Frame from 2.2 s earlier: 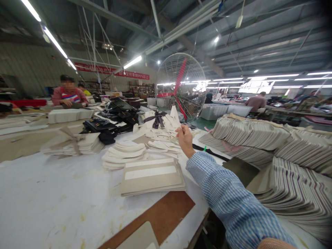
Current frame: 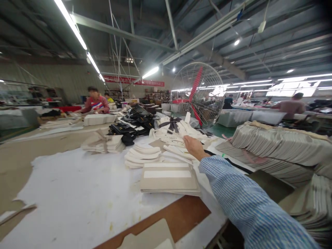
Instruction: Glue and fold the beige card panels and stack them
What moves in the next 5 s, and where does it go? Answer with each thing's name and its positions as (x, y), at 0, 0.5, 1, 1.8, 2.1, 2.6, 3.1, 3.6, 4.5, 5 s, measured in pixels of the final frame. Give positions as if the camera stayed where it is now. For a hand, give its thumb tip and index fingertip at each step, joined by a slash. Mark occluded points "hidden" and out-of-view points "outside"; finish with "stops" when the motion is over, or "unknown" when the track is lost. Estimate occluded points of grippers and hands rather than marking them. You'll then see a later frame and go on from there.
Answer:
beige card panel with tab: (150, 238) (150, 238) (150, 238) (150, 238) (150, 238) (150, 238) (150, 238) (150, 238) (150, 238) outside
right hand: (186, 141)/(185, 141) outside outside (163, 226)/(167, 220) (163, 225)/(165, 220) (165, 226)/(166, 223) (164, 226)/(165, 220) (166, 226)/(164, 218) (176, 207)/(177, 210) outside

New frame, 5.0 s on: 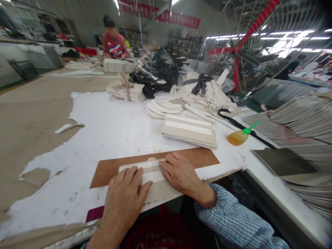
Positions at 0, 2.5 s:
white paper strip: (147, 165) (187, 121)
beige card panel with tab: (153, 181) (184, 130)
left hand: (147, 181)/(141, 171) (151, 173)/(145, 154)
right hand: (161, 168)/(161, 167) (200, 138)/(201, 132)

